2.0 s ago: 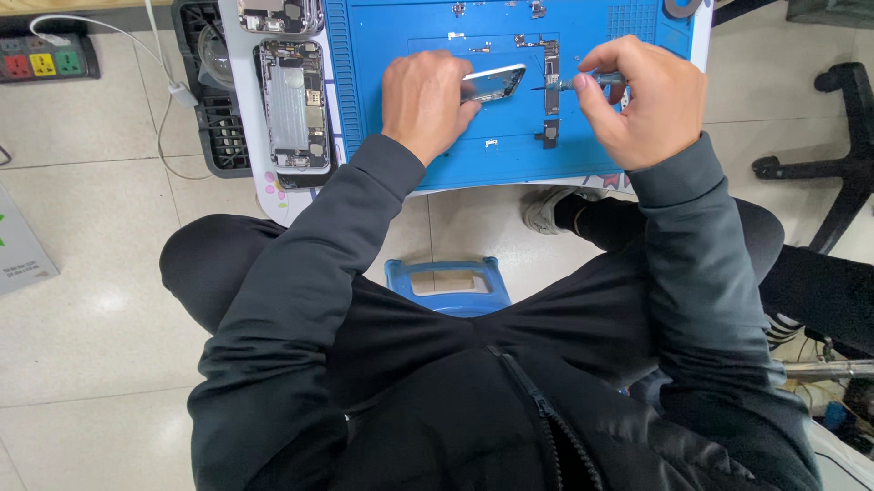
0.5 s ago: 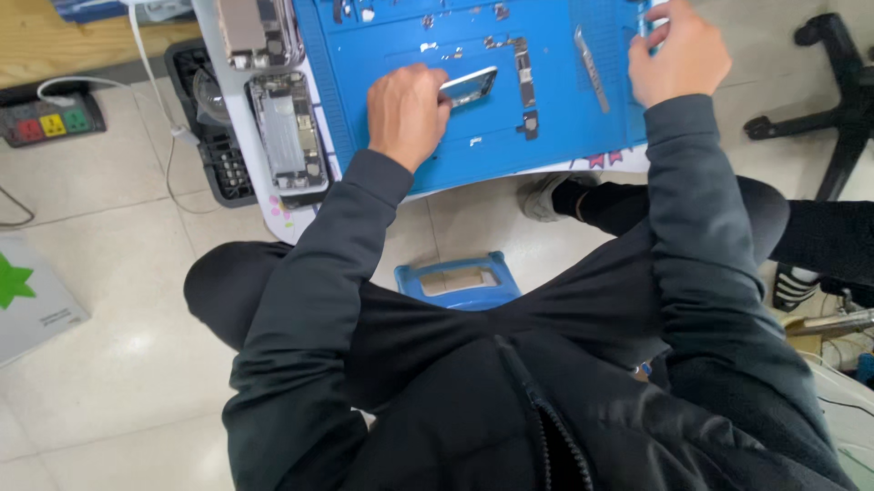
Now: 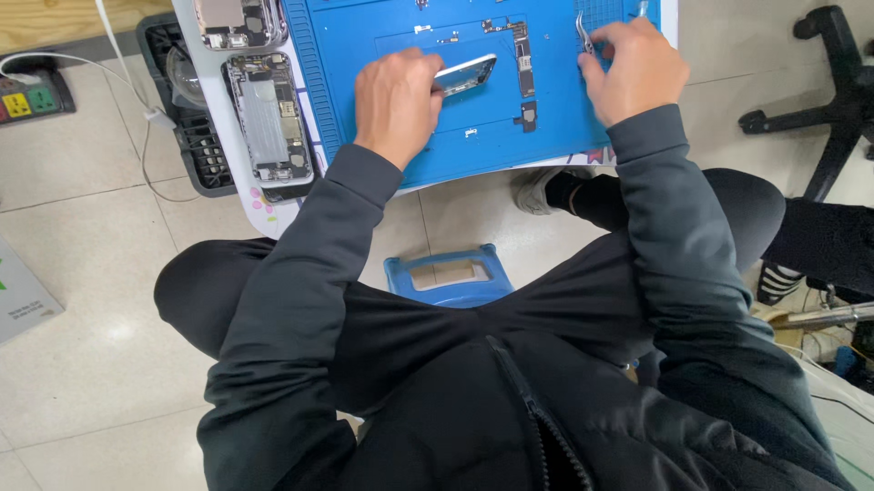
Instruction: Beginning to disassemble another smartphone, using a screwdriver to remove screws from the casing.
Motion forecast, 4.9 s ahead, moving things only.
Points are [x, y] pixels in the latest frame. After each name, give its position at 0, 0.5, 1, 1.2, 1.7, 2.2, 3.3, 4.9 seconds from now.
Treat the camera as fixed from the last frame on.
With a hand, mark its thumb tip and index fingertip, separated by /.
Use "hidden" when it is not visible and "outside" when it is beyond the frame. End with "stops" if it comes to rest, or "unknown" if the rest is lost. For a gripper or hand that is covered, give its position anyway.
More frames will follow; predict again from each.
curved metal tweezers: [586, 37] [581, 20] [491, 85] [485, 84] [476, 84] [474, 86] outside hidden
left hand: [424, 86]/[424, 93] [428, 86]/[434, 75] [430, 89]/[431, 82] [429, 91]/[434, 72] [430, 94]/[436, 74] [429, 89]/[428, 88] [428, 89]/[428, 89] [415, 87]/[425, 96]
right hand: [583, 53]/[592, 44] [591, 39]/[578, 31] [493, 94]/[491, 82] [495, 93]/[490, 87] [491, 90]/[489, 90] [487, 89]/[485, 81] [518, 0]/[521, 0] unknown

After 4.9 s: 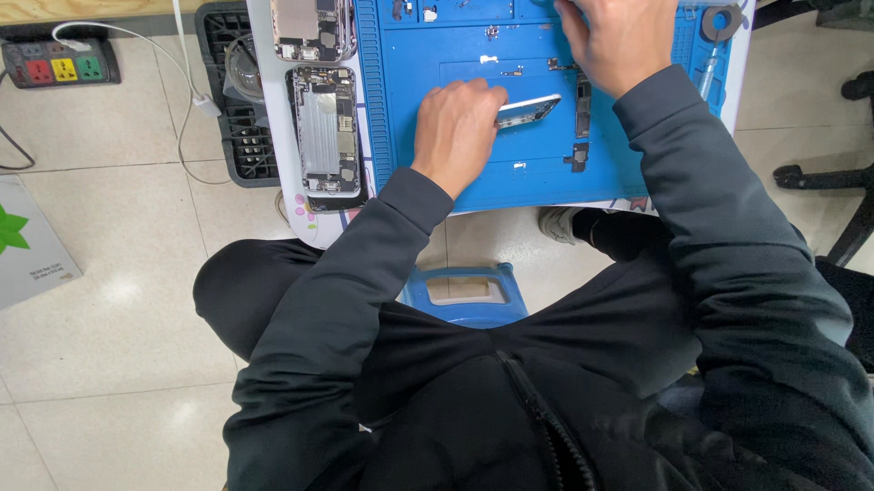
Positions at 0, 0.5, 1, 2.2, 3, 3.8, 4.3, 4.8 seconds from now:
curved metal tweezers: hidden hidden hidden [609, 170] [565, 152] [565, 150] [667, 80] [632, 0]
left hand: [475, 111]/[484, 121] [475, 110]/[486, 120] [469, 108]/[481, 126] [493, 125]/[499, 111] [490, 119]/[491, 116] [490, 117]/[492, 115] [485, 115]/[488, 122] [476, 114]/[486, 130]

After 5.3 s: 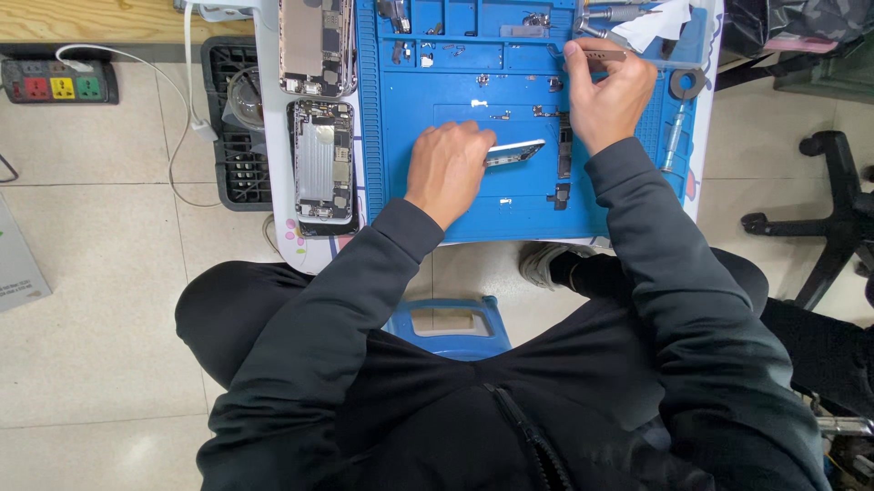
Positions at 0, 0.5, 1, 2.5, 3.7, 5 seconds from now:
curved metal tweezers: [595, 55] [593, 54] [685, 101] [538, 183] [592, 44] [682, 96]
right hand: [568, 43]/[569, 43] [568, 48]/[572, 44] [659, 85]/[648, 86] [521, 177]/[518, 175] [562, 39]/[564, 40] [654, 81]/[655, 62]

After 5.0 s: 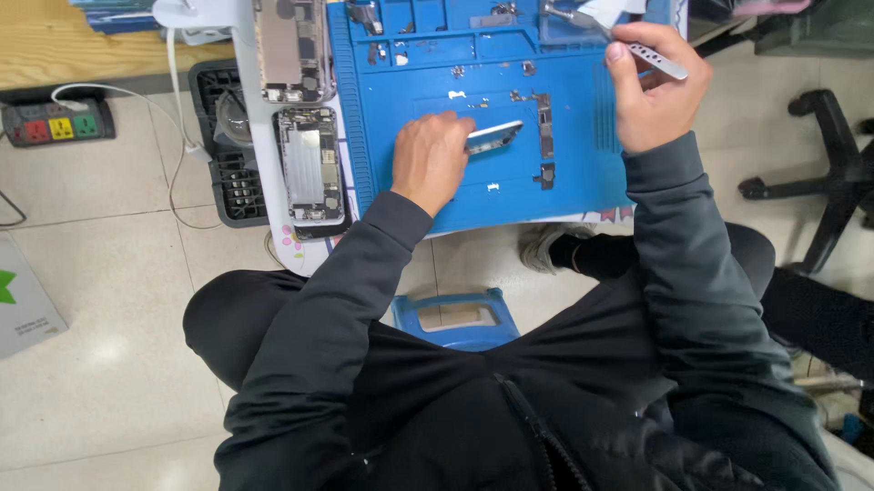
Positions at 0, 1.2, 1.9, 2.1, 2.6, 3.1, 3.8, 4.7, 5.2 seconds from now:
light blue precision screwdriver: [654, 95] [654, 95] [653, 98] [673, 95] [631, 77] [526, 106] [545, 108] [552, 117] [521, 120]
curved metal tweezers: [645, 55] [617, 123] stops
left hand: [443, 140]/[453, 148] [456, 142]/[464, 139] [453, 141]/[471, 132] [446, 138]/[470, 135] [434, 147]/[472, 130] [449, 149]/[471, 130] [443, 150]/[460, 138] [465, 146]/[471, 139] [459, 142]/[458, 147]
right hand: [618, 44]/[617, 26] [651, 102]/[648, 101] [651, 105]/[661, 111] [668, 90]/[680, 90] [634, 69]/[628, 70] [516, 133]/[521, 144] [529, 132]/[538, 142] [523, 112]/[521, 132] [497, 122]/[509, 123]

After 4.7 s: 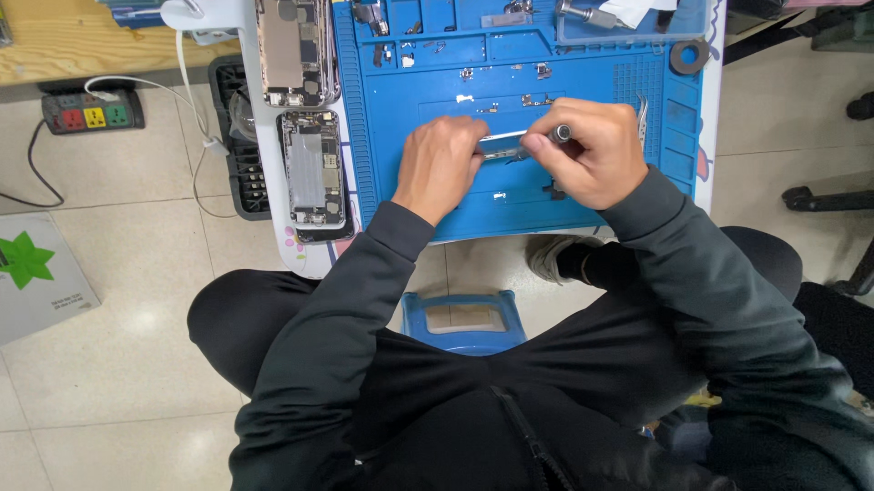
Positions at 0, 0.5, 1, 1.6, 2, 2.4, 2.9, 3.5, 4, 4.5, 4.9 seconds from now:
light blue precision screwdriver: [559, 135] [529, 135] [524, 137] [513, 133] hidden hidden hidden hidden hidden hidden hidden
left hand: [474, 156]/[480, 150] [468, 151]/[466, 157] [467, 151]/[464, 158] [466, 151]/[465, 157] [468, 151]/[475, 146] [475, 150]/[474, 146] [470, 149]/[472, 149] [475, 147]/[478, 141] [475, 148]/[475, 143] stops
right hand: [529, 129]/[527, 148] [505, 135]/[518, 136] [499, 136]/[512, 136] [496, 127]/[512, 131] [500, 134]/[488, 122] [503, 133]/[492, 117] [507, 130]/[501, 122] [499, 126]/[492, 122] [505, 124]/[490, 117] [499, 124]/[494, 117] [497, 127]/[499, 122]

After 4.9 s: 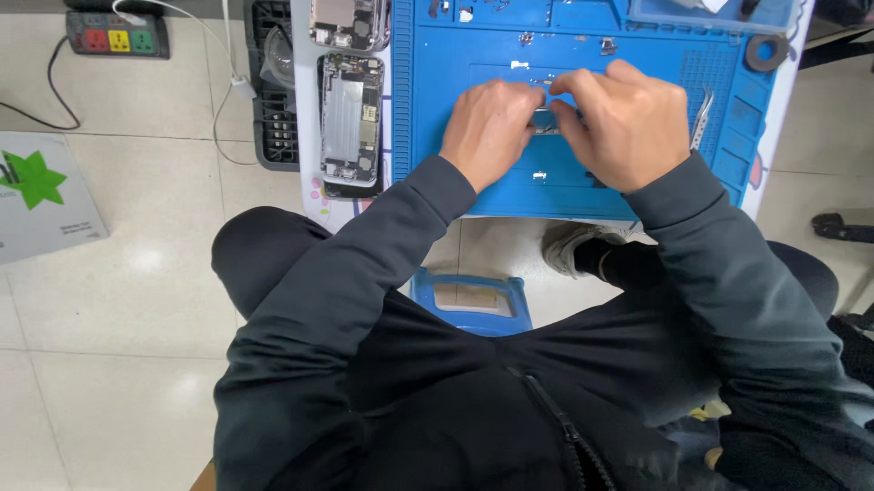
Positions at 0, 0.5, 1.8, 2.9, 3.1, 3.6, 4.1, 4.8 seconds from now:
light blue precision screwdriver: hidden [572, 119] [595, 145] [585, 148] [585, 147] [583, 148] [590, 148] [603, 142]
left hand: [519, 119]/[523, 122] [520, 121]/[524, 118] [523, 138]/[522, 126] [538, 142]/[526, 123] stops
right hand: [556, 100]/[560, 95] [564, 105]/[564, 94] [581, 137]/[587, 138] [571, 141]/[580, 141] [571, 141]/[579, 142] [570, 142]/[577, 141] [578, 141]/[583, 136] [585, 134]/[592, 126]

